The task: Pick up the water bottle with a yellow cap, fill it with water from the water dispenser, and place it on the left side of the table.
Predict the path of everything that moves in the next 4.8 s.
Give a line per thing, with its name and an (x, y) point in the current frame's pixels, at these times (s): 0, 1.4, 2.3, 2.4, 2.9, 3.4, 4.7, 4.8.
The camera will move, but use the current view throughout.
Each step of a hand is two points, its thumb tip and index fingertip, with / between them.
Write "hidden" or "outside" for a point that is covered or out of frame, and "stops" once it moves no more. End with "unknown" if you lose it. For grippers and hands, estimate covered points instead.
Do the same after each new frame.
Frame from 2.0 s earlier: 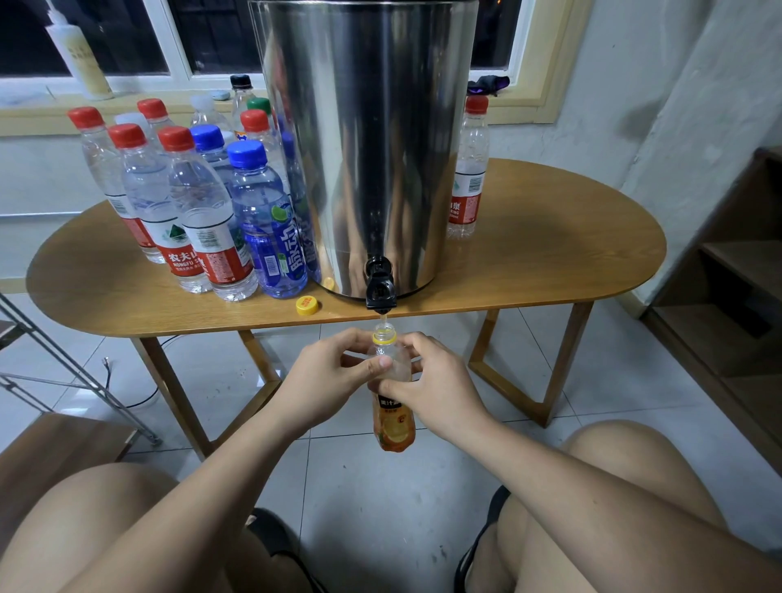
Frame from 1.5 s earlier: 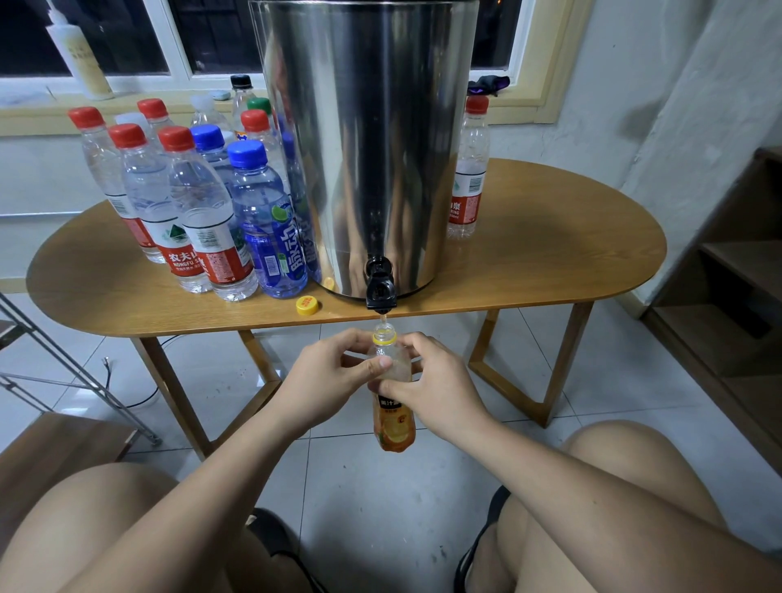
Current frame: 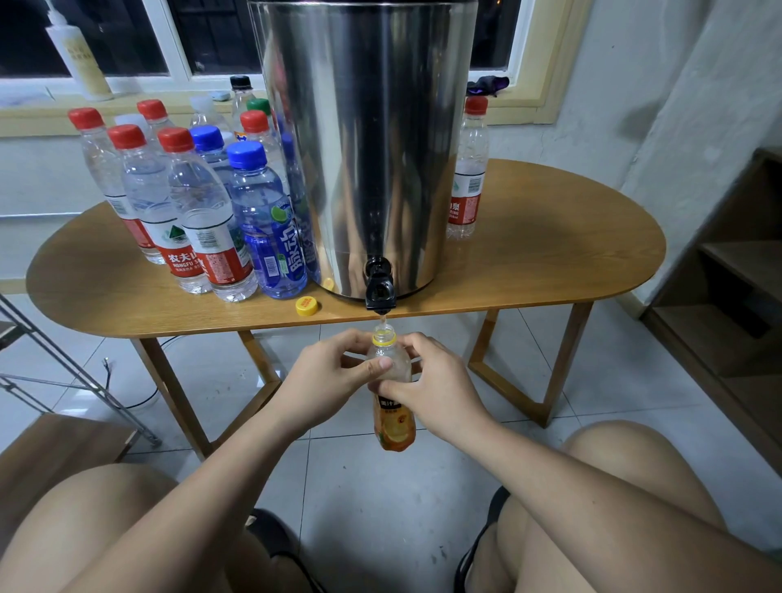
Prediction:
orange-label juice bottle: (392, 396) (389, 392) (389, 389) (389, 389) (383, 400) (383, 403) (377, 412) (377, 411)
yellow bottle cap: (307, 306) hidden hidden hidden (305, 303) (354, 328) (364, 355) (362, 356)
black dispenser tap lever: (380, 293) (380, 288) (378, 254) stops
left hand: (389, 355)/(386, 341) (387, 316)/(386, 275) (366, 244)/(375, 229) (352, 249)/(358, 235) (322, 309)/(308, 286) (360, 336)/(358, 315) (366, 360)/(385, 339) (365, 366)/(391, 339)
right hand: (372, 378)/(390, 341) (371, 376)/(391, 338) (369, 371)/(391, 334) (369, 373)/(391, 336) (365, 389)/(385, 345) (366, 395)/(384, 350) (355, 408)/(371, 358) (355, 409)/(371, 358)

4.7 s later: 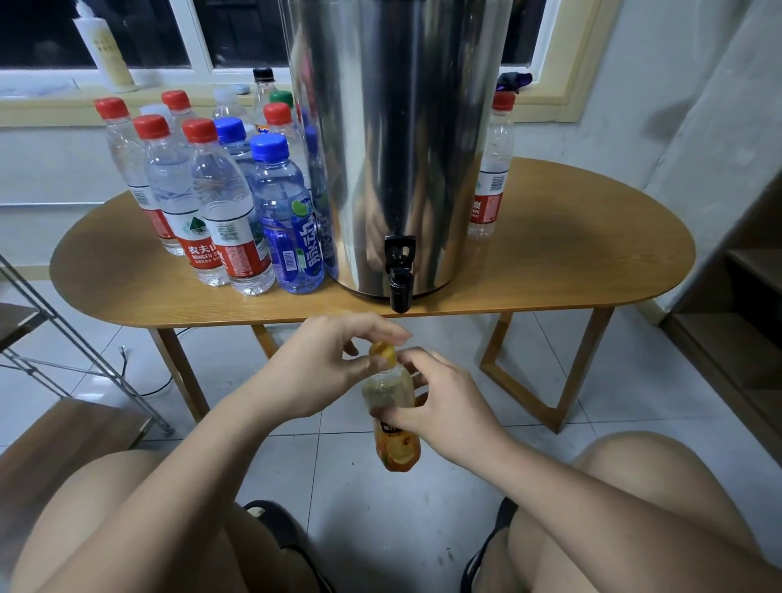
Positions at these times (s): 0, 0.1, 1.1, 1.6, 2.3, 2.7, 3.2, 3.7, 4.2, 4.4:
orange-label juice bottle: (392, 412) (393, 411) (395, 410) (402, 412) (410, 391) (408, 389) (329, 321) (207, 245) (182, 242) (182, 235)
yellow bottle cap: (382, 355) (380, 355) (383, 350) (390, 358) (419, 328) (417, 327) (324, 244) (177, 166) (144, 162) (143, 155)
left hand: (384, 359)/(404, 338) (382, 366)/(410, 338) (407, 353)/(389, 341) (389, 363)/(406, 349) (411, 408)/(396, 320) (419, 404)/(402, 333) (354, 337)/(317, 268) (234, 253)/(165, 204) (215, 262)/(128, 192) (210, 255)/(129, 190)
right hand: (371, 407)/(387, 357) (371, 408)/(387, 357) (376, 401)/(389, 361) (379, 409)/(395, 363) (397, 376)/(417, 336) (398, 378)/(417, 332) (395, 369)/(407, 343) (389, 382)/(395, 359) stops

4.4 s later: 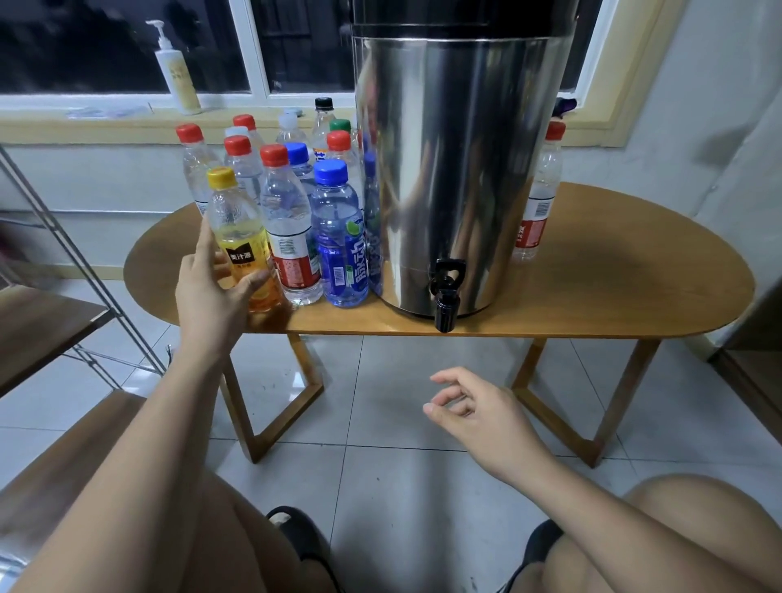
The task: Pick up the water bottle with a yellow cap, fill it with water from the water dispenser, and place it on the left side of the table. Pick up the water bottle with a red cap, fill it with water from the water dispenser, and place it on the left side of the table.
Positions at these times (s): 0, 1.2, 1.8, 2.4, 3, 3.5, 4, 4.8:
clear water bottle with red and white label: (540, 197) (540, 197) (540, 196) (539, 198) (573, 276) (446, 424) (450, 451) (467, 454)
red bottle cap: (555, 130) (555, 130) (554, 130) (553, 132) (608, 187) (437, 350) (440, 377) (430, 392)
left hand: (267, 267)/(204, 207) (410, 369)/(398, 349) (427, 374)/(418, 349) (421, 372)/(411, 348) (431, 376)/(421, 345) (428, 360)/(432, 324) (432, 392)/(445, 363) (444, 405)/(428, 391)
right hand: (429, 405)/(433, 383) (510, 292)/(520, 284) (508, 229)/(546, 204) (511, 227)/(541, 205) (537, 327)/(561, 276) (441, 471)/(451, 421) (431, 451)/(444, 378) (435, 459)/(448, 396)

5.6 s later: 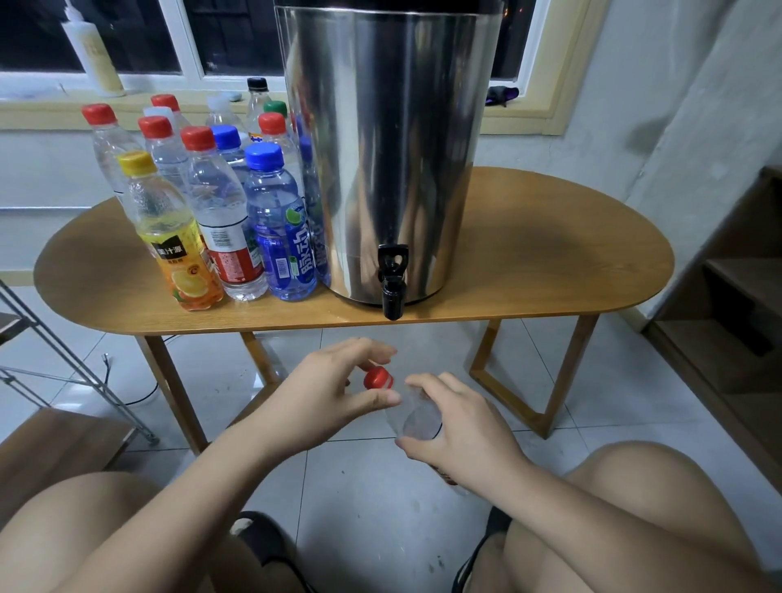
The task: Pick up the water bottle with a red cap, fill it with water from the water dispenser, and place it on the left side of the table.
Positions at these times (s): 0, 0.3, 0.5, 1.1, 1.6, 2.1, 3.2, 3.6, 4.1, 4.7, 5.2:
clear water bottle with red and white label: (420, 432) (419, 432) (416, 420) (402, 404) stops
red bottle cap: (378, 379) (375, 379) (363, 350) (313, 307) stops
black dispenser tap lever: (392, 259) (392, 259) (392, 259) (392, 259) (392, 259) (392, 260) (393, 300) stops
left hand: (400, 392)/(395, 357) (382, 392)/(390, 364) (378, 363)/(367, 345) (326, 316)/(315, 294) (343, 256)/(339, 236) (389, 280)/(388, 249) (374, 341)/(354, 303) (397, 376)/(386, 349) (397, 374)/(386, 356) stops
right hand: (397, 439)/(405, 380) (393, 441)/(403, 380) (391, 427)/(402, 370) (381, 399)/(405, 357) stops

